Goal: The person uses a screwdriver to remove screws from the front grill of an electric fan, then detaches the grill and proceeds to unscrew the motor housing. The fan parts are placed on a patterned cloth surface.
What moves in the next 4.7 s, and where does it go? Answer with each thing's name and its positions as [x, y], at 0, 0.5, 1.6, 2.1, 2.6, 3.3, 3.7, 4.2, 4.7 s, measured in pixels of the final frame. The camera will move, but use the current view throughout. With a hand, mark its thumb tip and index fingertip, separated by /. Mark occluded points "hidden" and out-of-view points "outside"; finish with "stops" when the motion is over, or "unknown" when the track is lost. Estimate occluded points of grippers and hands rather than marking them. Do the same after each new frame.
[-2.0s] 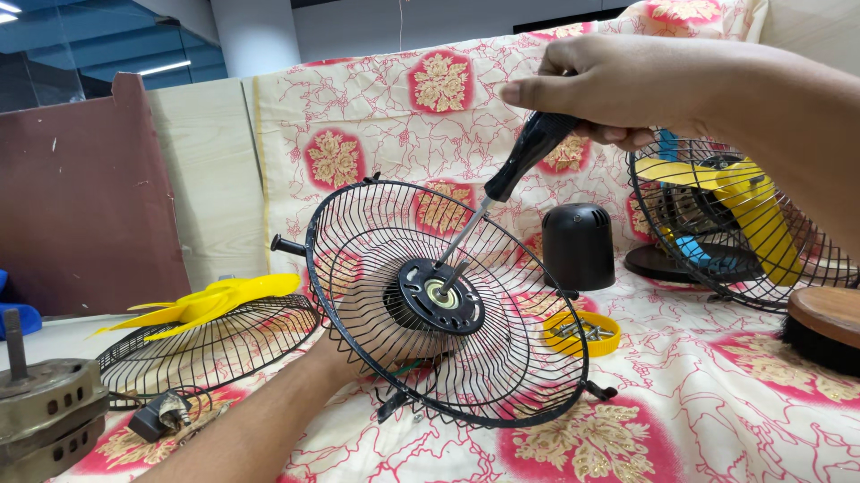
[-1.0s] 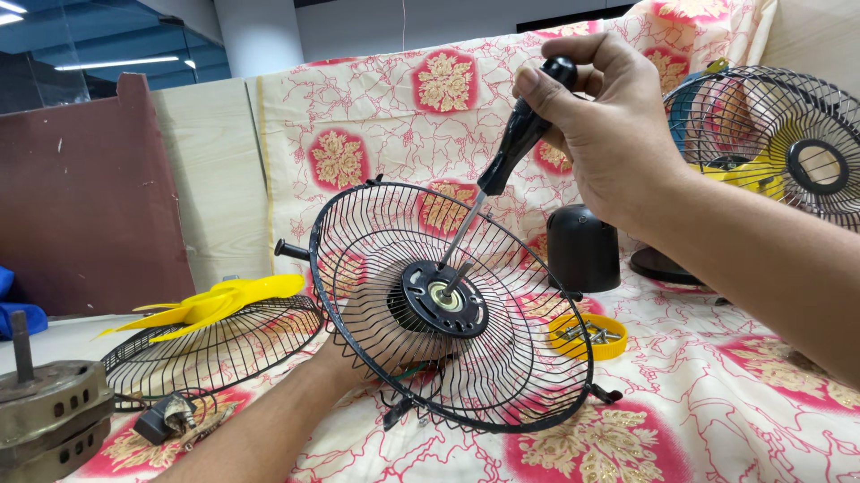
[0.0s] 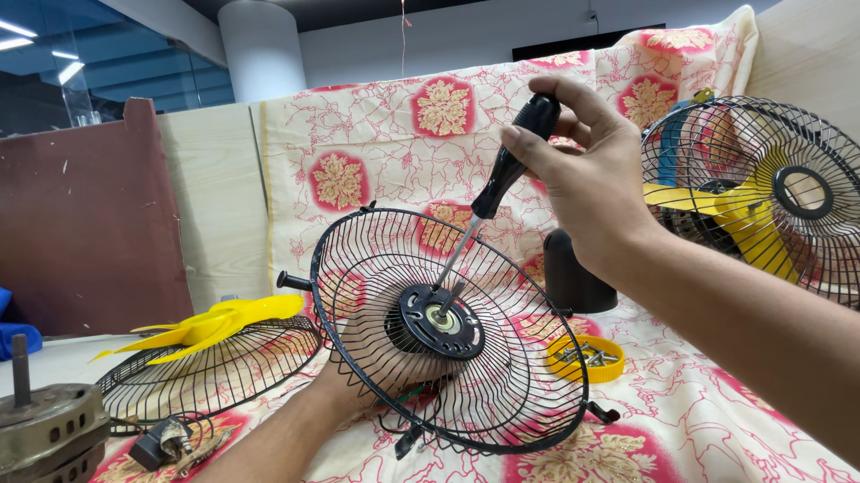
black-handled screwdriver: [493, 192] [510, 198] [500, 200] [500, 201] [508, 206] [504, 203] stops
left hand: [457, 379]/[442, 321] [456, 383]/[440, 322] [473, 362]/[452, 301] [450, 393]/[428, 325] [458, 364]/[437, 303] [464, 356]/[440, 302] [464, 358]/[438, 301] [460, 368]/[432, 303] [462, 383]/[440, 317]
right hand: [515, 136]/[526, 89] [547, 147]/[553, 100] [552, 124]/[548, 98] [548, 128]/[547, 99] [551, 128]/[550, 110] [542, 135]/[550, 107] [548, 137]/[553, 108] [540, 142]/[552, 109] [555, 132]/[559, 95]

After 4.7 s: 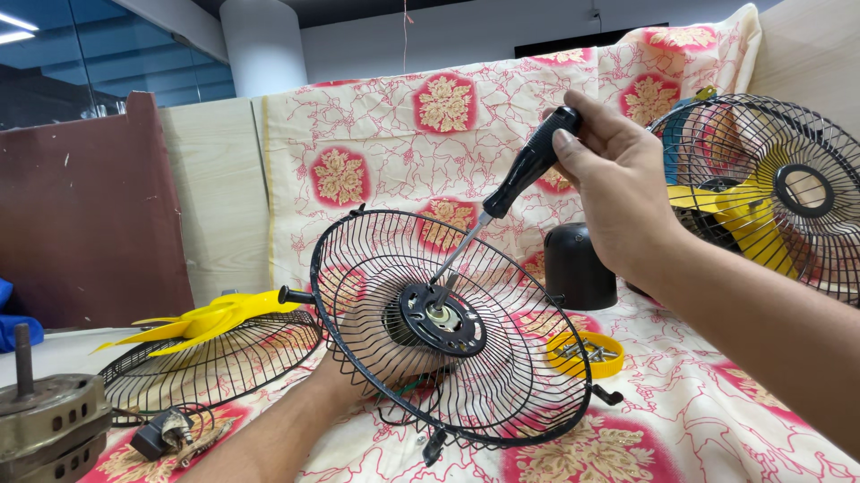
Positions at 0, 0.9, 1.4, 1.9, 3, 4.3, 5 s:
black-handled screwdriver: [507, 195] [503, 198] [512, 200] [510, 200] [516, 205] [571, 232] [518, 297]
left hand: [462, 378]/[441, 311] [458, 391]/[440, 324] [461, 381]/[443, 321] [464, 377]/[448, 320] [455, 397]/[440, 338] [471, 366]/[456, 320] [465, 363]/[449, 319]
right hand: [559, 127]/[563, 89] [553, 136]/[558, 103] [565, 131]/[569, 109] [565, 133]/[569, 105] [576, 136]/[573, 117] [486, 176]/[506, 182] [431, 287]/[442, 283]

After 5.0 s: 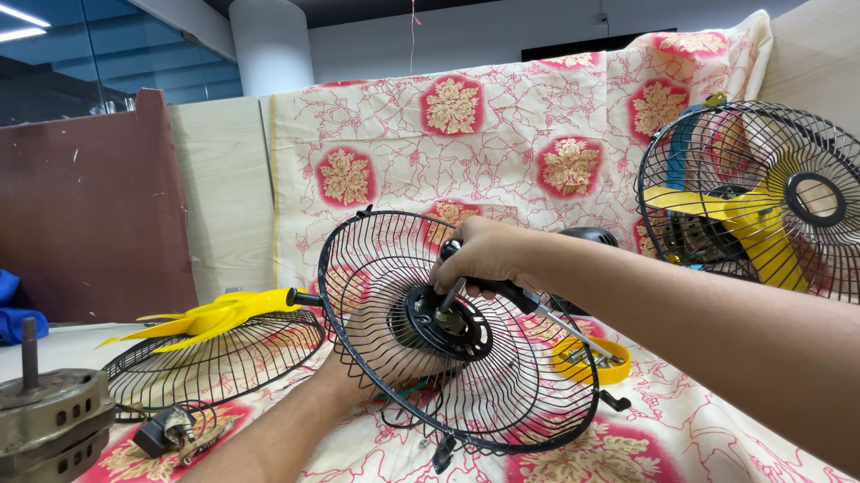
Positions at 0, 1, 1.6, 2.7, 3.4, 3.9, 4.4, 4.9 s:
left hand: [467, 363]/[452, 319] [472, 350]/[461, 318] [475, 347]/[464, 314] [469, 348]/[459, 308] [471, 347]/[464, 310] [473, 341]/[470, 316] [467, 349]/[458, 319] [452, 361]/[438, 319]

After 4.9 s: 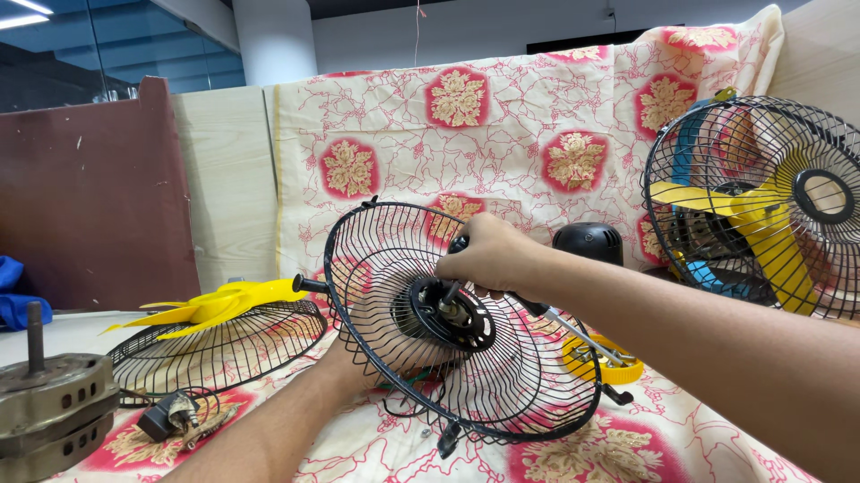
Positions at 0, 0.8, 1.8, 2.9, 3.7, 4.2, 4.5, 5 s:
left hand: [455, 355]/[442, 313] [470, 356]/[456, 307] [472, 351]/[461, 306] [467, 360]/[459, 315] [474, 352]/[465, 311] [472, 349]/[465, 308] [472, 348]/[465, 306] [465, 346]/[455, 302]

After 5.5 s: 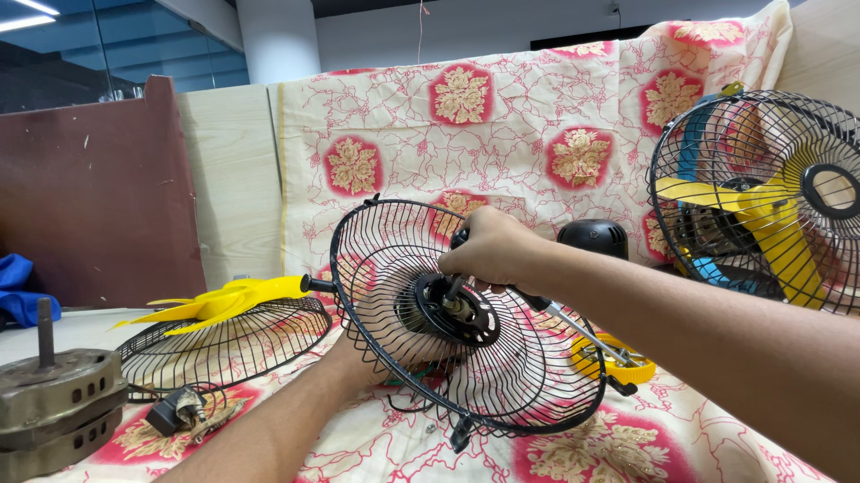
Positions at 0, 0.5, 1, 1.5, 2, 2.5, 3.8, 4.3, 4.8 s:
left hand: [474, 311]/[476, 293] [477, 329]/[471, 297] [473, 332]/[467, 299] [473, 337]/[468, 306] [460, 349]/[445, 303] [463, 349]/[444, 288] [462, 343]/[452, 302] [457, 342]/[444, 297] [459, 342]/[446, 296]

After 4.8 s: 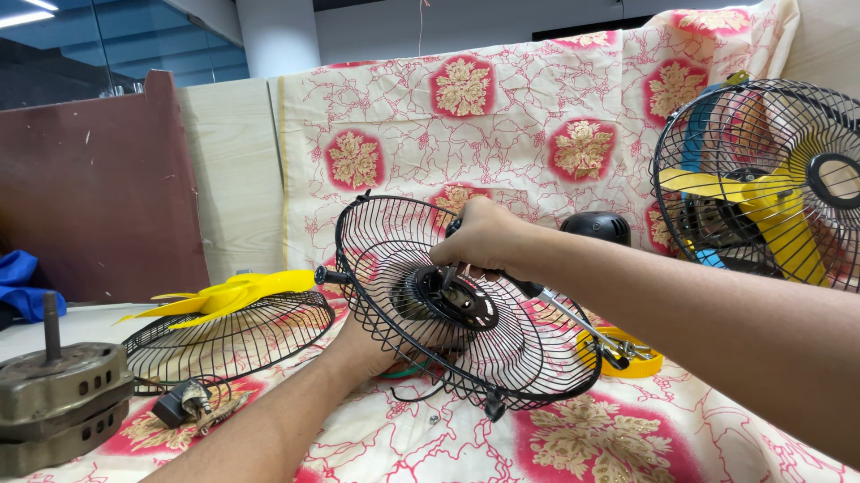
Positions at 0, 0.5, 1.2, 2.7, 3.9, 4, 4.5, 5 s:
black-handled screwdriver: [529, 286] [527, 282] [531, 286] [528, 284] [528, 285] [529, 286] [526, 282] [553, 254]
right hand: [434, 259]/[459, 256] [438, 260]/[457, 254] [437, 260]/[459, 255] [439, 258]/[455, 254] [440, 259]/[455, 255] [435, 259]/[457, 255] [441, 256]/[445, 251] [469, 223]/[481, 224]

